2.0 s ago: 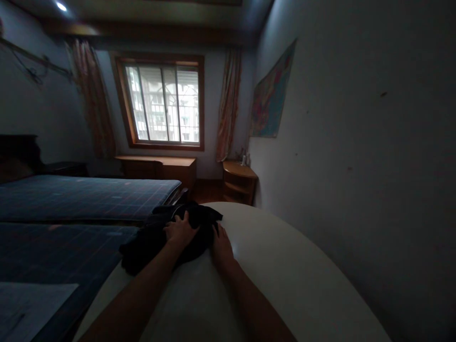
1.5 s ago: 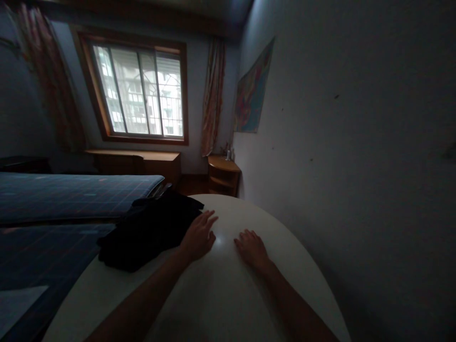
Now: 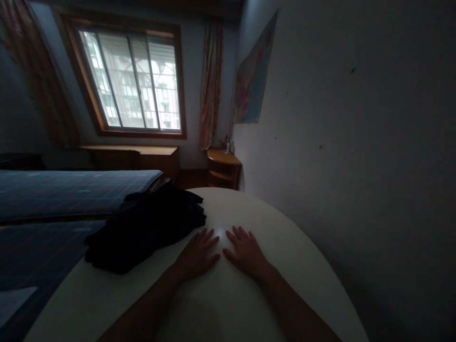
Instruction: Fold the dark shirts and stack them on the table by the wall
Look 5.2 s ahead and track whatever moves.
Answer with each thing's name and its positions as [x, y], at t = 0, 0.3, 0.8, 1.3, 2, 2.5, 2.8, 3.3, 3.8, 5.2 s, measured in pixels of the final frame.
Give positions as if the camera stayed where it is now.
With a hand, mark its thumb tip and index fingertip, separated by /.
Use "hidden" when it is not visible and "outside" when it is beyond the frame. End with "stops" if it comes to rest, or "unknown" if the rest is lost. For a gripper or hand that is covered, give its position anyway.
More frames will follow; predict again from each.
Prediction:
black shirt with striped sleeves: [138, 237] [138, 237] [138, 237] [127, 240] [126, 246] [133, 261] [156, 271] [186, 293] [204, 254] [237, 254]
left hand: [216, 257]/[219, 239] [216, 257]/[219, 238] [180, 216]/[173, 199] [156, 199]/[156, 196] [186, 228]/[188, 225] [193, 254]/[196, 249] [166, 226]/[163, 201] [145, 223]/[156, 206] [157, 224]/[155, 205] [223, 251]/[223, 229]

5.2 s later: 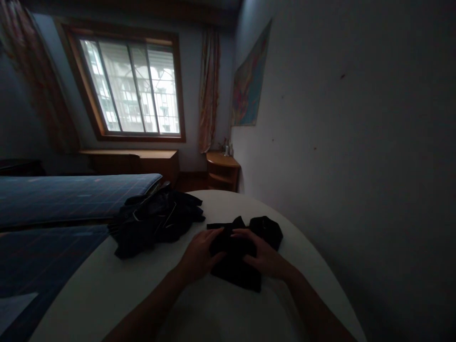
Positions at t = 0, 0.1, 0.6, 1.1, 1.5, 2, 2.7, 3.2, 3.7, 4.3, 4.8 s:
black shirt with striped sleeves: [237, 255] [236, 254] [226, 255] [232, 264] [226, 270] [210, 274] [214, 269] [202, 256] [215, 255] [215, 246] [222, 259]
left hand: [222, 252]/[222, 230] [220, 253]/[222, 241] [203, 234]/[204, 237] [228, 253]/[228, 219] [218, 247]/[223, 242] [205, 236]/[203, 233] [217, 239]/[216, 234] [197, 206]/[199, 197] [212, 226]/[201, 205] [207, 219]/[209, 217] [217, 250]/[215, 242]
right hand: [248, 256]/[235, 232] [250, 249]/[239, 231] [251, 245]/[248, 238] [245, 243]/[243, 217] [236, 254]/[237, 224] [238, 230]/[235, 226] [253, 214]/[246, 210] [230, 234]/[226, 215] [245, 202]/[242, 201] [259, 192]/[259, 195] [247, 204]/[248, 199]

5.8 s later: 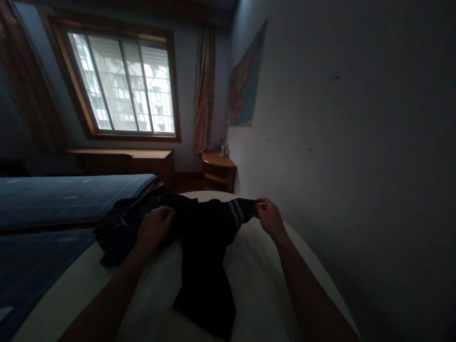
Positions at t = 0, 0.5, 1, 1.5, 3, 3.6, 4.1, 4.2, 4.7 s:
black shirt with striped sleeves: [204, 252] [210, 264] [205, 233] [217, 241] [221, 245] [221, 241] [220, 233] [221, 229] [216, 232]
left hand: [173, 210]/[174, 210] [205, 244]/[210, 235] [175, 214]/[182, 210] [207, 263]/[214, 244] [198, 245]/[200, 247] [191, 247]/[203, 234] [183, 215]/[191, 212] [182, 213]/[190, 210] [194, 217]/[198, 216]
right hand: [255, 204]/[253, 203] [235, 238]/[238, 223] [263, 206]/[262, 200] [241, 245]/[235, 231] [246, 254]/[241, 250] [234, 247]/[234, 229] [215, 272]/[220, 249] [211, 271]/[212, 251] [226, 223]/[222, 222]

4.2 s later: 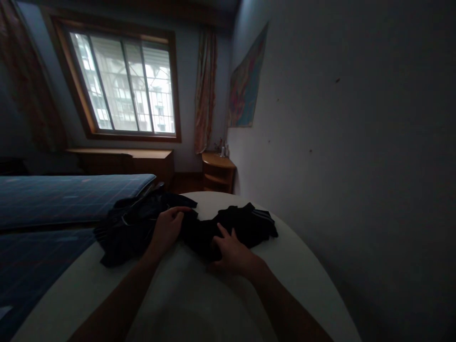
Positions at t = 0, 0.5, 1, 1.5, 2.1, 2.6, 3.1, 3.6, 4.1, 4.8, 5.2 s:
black shirt with striped sleeves: [221, 230] [216, 233] [221, 237] [225, 246] [231, 261] [227, 279] [231, 294] [230, 282] [226, 275] stops
left hand: [182, 213]/[190, 211] [194, 217]/[198, 217] [203, 224]/[210, 224] [209, 267]/[212, 275] [235, 319]/[243, 314] [204, 276]/[219, 258] [210, 244]/[209, 234] [203, 250]/[226, 234] [182, 222]/[198, 207] [197, 278]/[207, 252] [188, 237]/[196, 242]
right hand: [210, 272]/[212, 252] [226, 224]/[222, 223] [218, 235]/[218, 227] [243, 255]/[239, 250] [239, 247]/[240, 227] [234, 256]/[227, 249] [218, 298]/[208, 295] [243, 223]/[241, 220] [258, 221]/[259, 221] [252, 238]/[256, 213] [265, 224]/[262, 215]

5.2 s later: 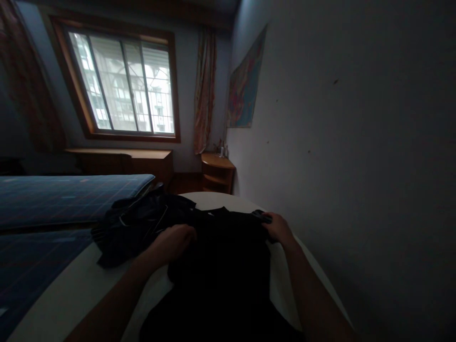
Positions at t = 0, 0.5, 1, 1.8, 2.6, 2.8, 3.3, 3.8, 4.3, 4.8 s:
black shirt with striped sleeves: [222, 274] [222, 271] [221, 272] [231, 285] [230, 292] [231, 292] [229, 295] [232, 292] [231, 284] [227, 271]
left hand: [187, 238]/[194, 242] [188, 219]/[188, 214] [190, 252]/[204, 234] [193, 301]/[209, 285] outside/[179, 301] outside outside outside/[223, 328] outside/[222, 301] [222, 293]/[221, 258]
right hand: [264, 225]/[262, 215] [258, 228]/[263, 214] [240, 255]/[238, 226] [274, 281]/[261, 269] [287, 289]/[283, 272] [298, 308]/[278, 280] [327, 331]/[303, 306] [301, 333]/[289, 333] [260, 283]/[255, 278] [216, 230]/[222, 222]

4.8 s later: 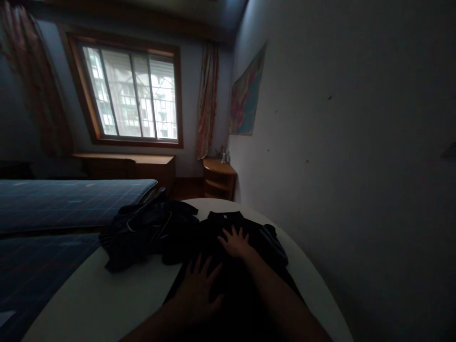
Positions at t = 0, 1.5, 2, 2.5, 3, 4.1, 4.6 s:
black shirt with striped sleeves: [228, 277] [230, 283] [236, 276] [236, 270] [238, 270] [235, 267] [234, 268]
left hand: [222, 300]/[222, 265] [215, 315]/[223, 282] [224, 267]/[220, 245] [220, 274]/[226, 258] [230, 298]/[240, 270] [234, 308]/[245, 278] [231, 309]/[245, 278]
right hand: [217, 237]/[223, 228] [232, 253]/[238, 240] [255, 235]/[259, 227] [276, 222]/[277, 222] [278, 224]/[283, 217] [255, 231]/[254, 224] [270, 233]/[268, 227]

